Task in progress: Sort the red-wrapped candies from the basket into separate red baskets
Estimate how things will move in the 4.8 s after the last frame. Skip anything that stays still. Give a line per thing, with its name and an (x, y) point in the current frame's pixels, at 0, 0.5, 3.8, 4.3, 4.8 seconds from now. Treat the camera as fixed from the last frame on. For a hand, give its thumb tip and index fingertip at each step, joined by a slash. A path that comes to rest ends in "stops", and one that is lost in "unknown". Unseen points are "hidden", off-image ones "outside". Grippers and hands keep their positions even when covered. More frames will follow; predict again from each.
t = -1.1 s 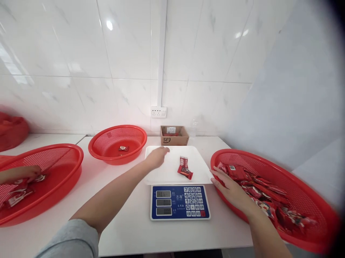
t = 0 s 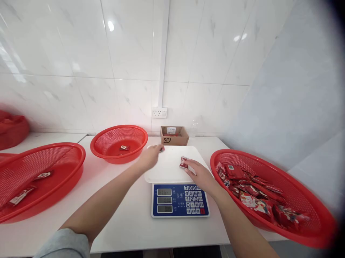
red candy packet with white lettering: (184, 163) (182, 163) (124, 148) stops
left hand: (157, 151)/(164, 150) (160, 159)/(163, 152) (138, 172)/(138, 171) (138, 172)/(139, 172) (135, 170)/(136, 171)
right hand: (186, 168)/(182, 162) (180, 164)/(176, 162) (232, 193)/(223, 185) (227, 186)/(227, 189) (238, 169)/(241, 167)

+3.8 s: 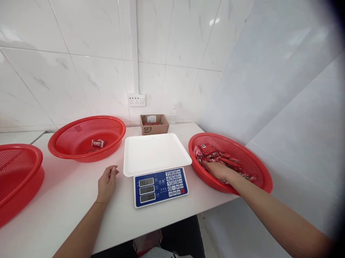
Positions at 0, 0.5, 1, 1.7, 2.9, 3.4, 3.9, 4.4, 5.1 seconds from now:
red and yellow snack packet: hidden hidden (211, 148) (147, 151) (142, 154) (146, 153) (143, 153) stops
red jujube packet with black character: hidden hidden hidden (168, 143) (173, 147) (173, 150) (156, 157) (156, 168) (154, 166)
maroon candy packet: hidden hidden hidden (166, 155) (169, 159) (171, 159) (169, 160) (171, 173) (164, 184)
left hand: (115, 168)/(117, 168) (115, 168)/(117, 168) (112, 168)/(114, 167) (146, 151)/(144, 147) (144, 151)/(140, 143) (150, 151)/(147, 147) (156, 159)/(154, 151) (150, 165)/(153, 154) (160, 167)/(162, 170)
right hand: (206, 172)/(199, 165) (202, 166)/(202, 169) (211, 150)/(213, 148) (159, 154)/(158, 151) (165, 155)/(165, 153) (165, 156)/(166, 150) (163, 161)/(160, 149) (159, 171)/(161, 175) (156, 172)/(159, 179)

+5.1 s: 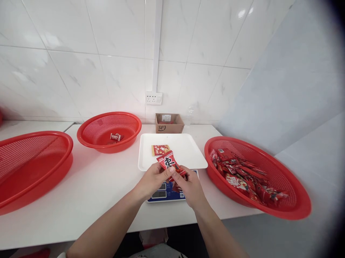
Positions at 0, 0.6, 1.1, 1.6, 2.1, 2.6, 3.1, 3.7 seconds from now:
red jujube packet with black character: (169, 164) (161, 163) (160, 161) (161, 164) (158, 161) (167, 179) (166, 180) (154, 167)
maroon candy packet: (178, 183) (182, 173) (174, 168) (175, 169) (173, 168) (180, 172) (183, 175) (178, 157)
left hand: (176, 166)/(177, 169) (168, 162)/(156, 146) (172, 166)/(174, 171) (171, 165)/(171, 173) (167, 166)/(162, 176) (176, 168)/(178, 184) (175, 174)/(171, 188) (160, 165)/(153, 148)
right hand: (171, 170)/(172, 177) (189, 159)/(182, 158) (183, 163)/(174, 163) (178, 167)/(177, 178) (176, 168)/(175, 177) (173, 174)/(177, 187) (175, 177)/(176, 183) (179, 154)/(179, 148)

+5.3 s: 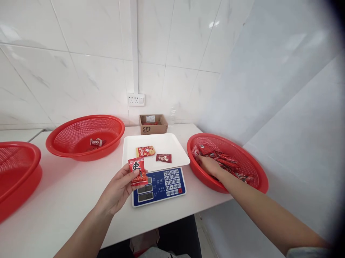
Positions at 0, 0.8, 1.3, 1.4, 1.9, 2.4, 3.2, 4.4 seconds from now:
red jujube packet with black character: (138, 172) (137, 174) (148, 167) (147, 171) (148, 173) (136, 167) (129, 169) (145, 168)
small orange-red candy: hidden (198, 149) (155, 171) (149, 177) (151, 179) (139, 168) (127, 165) (150, 173)
red and black candy: hidden (208, 161) (164, 181) (159, 191) (160, 195) (160, 192) (151, 161) (151, 158)
left hand: (142, 170)/(142, 163) (139, 171)/(139, 163) (154, 174)/(156, 176) (156, 178)/(156, 187) (157, 180)/(150, 193) (141, 169)/(145, 173) (128, 166)/(134, 164) (154, 177)/(150, 180)

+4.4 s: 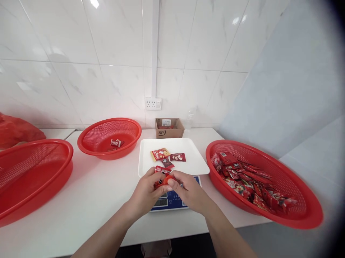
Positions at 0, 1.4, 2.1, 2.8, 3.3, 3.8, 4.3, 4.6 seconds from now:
red jujube packet with black character: (162, 173) (134, 179) (136, 180) (158, 185) (164, 185) (195, 159) (185, 154) (182, 152)
small orange-red candy: (168, 179) (192, 165) (179, 166) (175, 159) stops
left hand: (171, 184)/(167, 187) (134, 173)/(137, 184) (137, 174)/(139, 185) (158, 182)/(155, 166) (165, 185)/(163, 186) (142, 175)/(144, 178) (127, 174)/(128, 177) (129, 174)/(130, 177)
right hand: (169, 178)/(174, 188) (188, 159)/(194, 171) (181, 160)/(179, 155) (161, 190)/(155, 178) (164, 190)/(162, 189) (190, 160)/(192, 164) (183, 155)/(185, 155) (179, 154)/(180, 146)

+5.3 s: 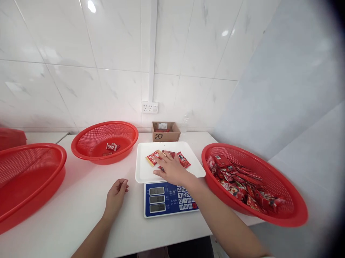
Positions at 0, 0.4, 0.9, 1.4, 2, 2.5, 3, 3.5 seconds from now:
maroon candy packet: (170, 153) (170, 153) (170, 153) (170, 153) (163, 157) (172, 156) stops
left hand: (129, 180)/(128, 183) (129, 180)/(128, 184) (129, 181)/(129, 184) (130, 181)/(130, 184) (129, 181)/(129, 185) (146, 167)/(145, 155) (183, 169)/(178, 154) (153, 150)/(154, 142)
right hand: (153, 171)/(153, 158) (151, 179)/(150, 165) (157, 180)/(157, 167) (171, 168)/(173, 158) (162, 160)/(163, 153) (211, 172)/(212, 164) (212, 175)/(212, 167) (212, 175)/(212, 166)

